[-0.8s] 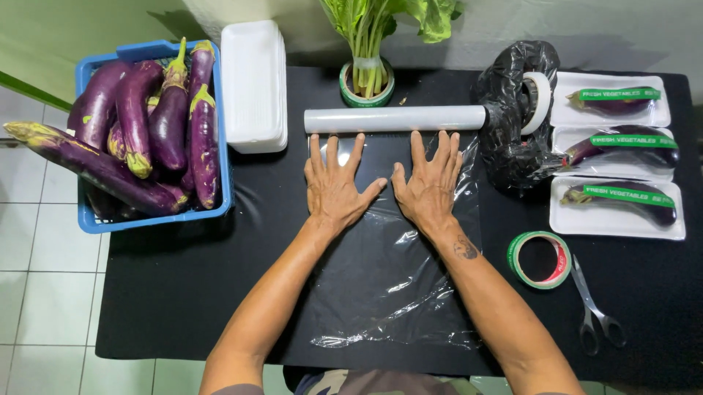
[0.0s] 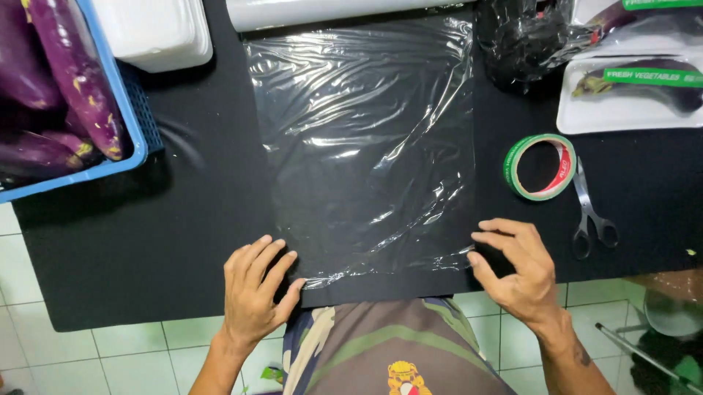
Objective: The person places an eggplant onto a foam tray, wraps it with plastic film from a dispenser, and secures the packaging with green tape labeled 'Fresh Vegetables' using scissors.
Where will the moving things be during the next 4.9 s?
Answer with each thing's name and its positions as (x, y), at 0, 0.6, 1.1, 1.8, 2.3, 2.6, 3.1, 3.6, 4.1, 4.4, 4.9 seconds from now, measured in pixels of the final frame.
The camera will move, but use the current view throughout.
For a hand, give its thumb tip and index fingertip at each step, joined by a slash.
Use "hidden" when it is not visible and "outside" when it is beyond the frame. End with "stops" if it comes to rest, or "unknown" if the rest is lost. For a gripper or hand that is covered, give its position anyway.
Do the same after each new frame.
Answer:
roll of clear plastic film: (346, 8) (324, 36) (304, 50) (311, 61) (361, 49) (360, 50) (358, 53) outside outside outside outside
left hand: (301, 276)/(293, 255) (293, 283)/(298, 284) (293, 285)/(298, 285) (288, 294)/(295, 299) (288, 303)/(295, 304) (286, 306)/(296, 306) (386, 173)/(384, 138) (393, 175)/(380, 116) (369, 135)/(354, 86) (333, 65)/(327, 21) (321, 62)/(294, 12)
right hand: (471, 253)/(477, 236) (470, 271)/(469, 268) (464, 278)/(466, 270) (468, 290)/(464, 286) (467, 301)/(463, 294) (466, 303)/(464, 297) (372, 133)/(372, 110) (310, 12)/outside (339, 18)/outside (337, 58)/(336, 24) (373, 37)/(407, 5)

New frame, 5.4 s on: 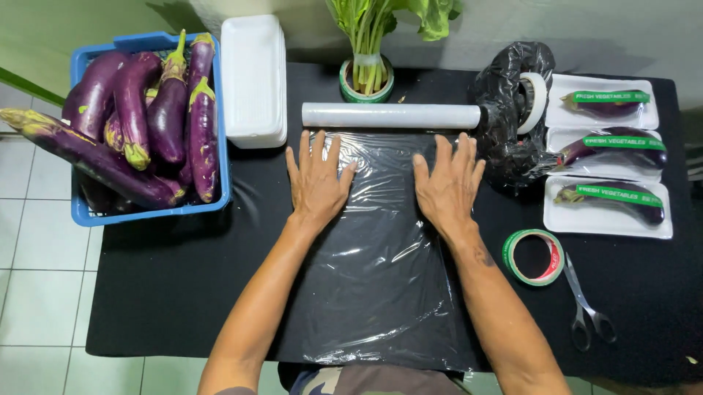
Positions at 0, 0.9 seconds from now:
left hand: (353, 164)/(338, 139) (311, 213)/(298, 187)
right hand: (417, 159)/(439, 139) (443, 254)/(446, 234)

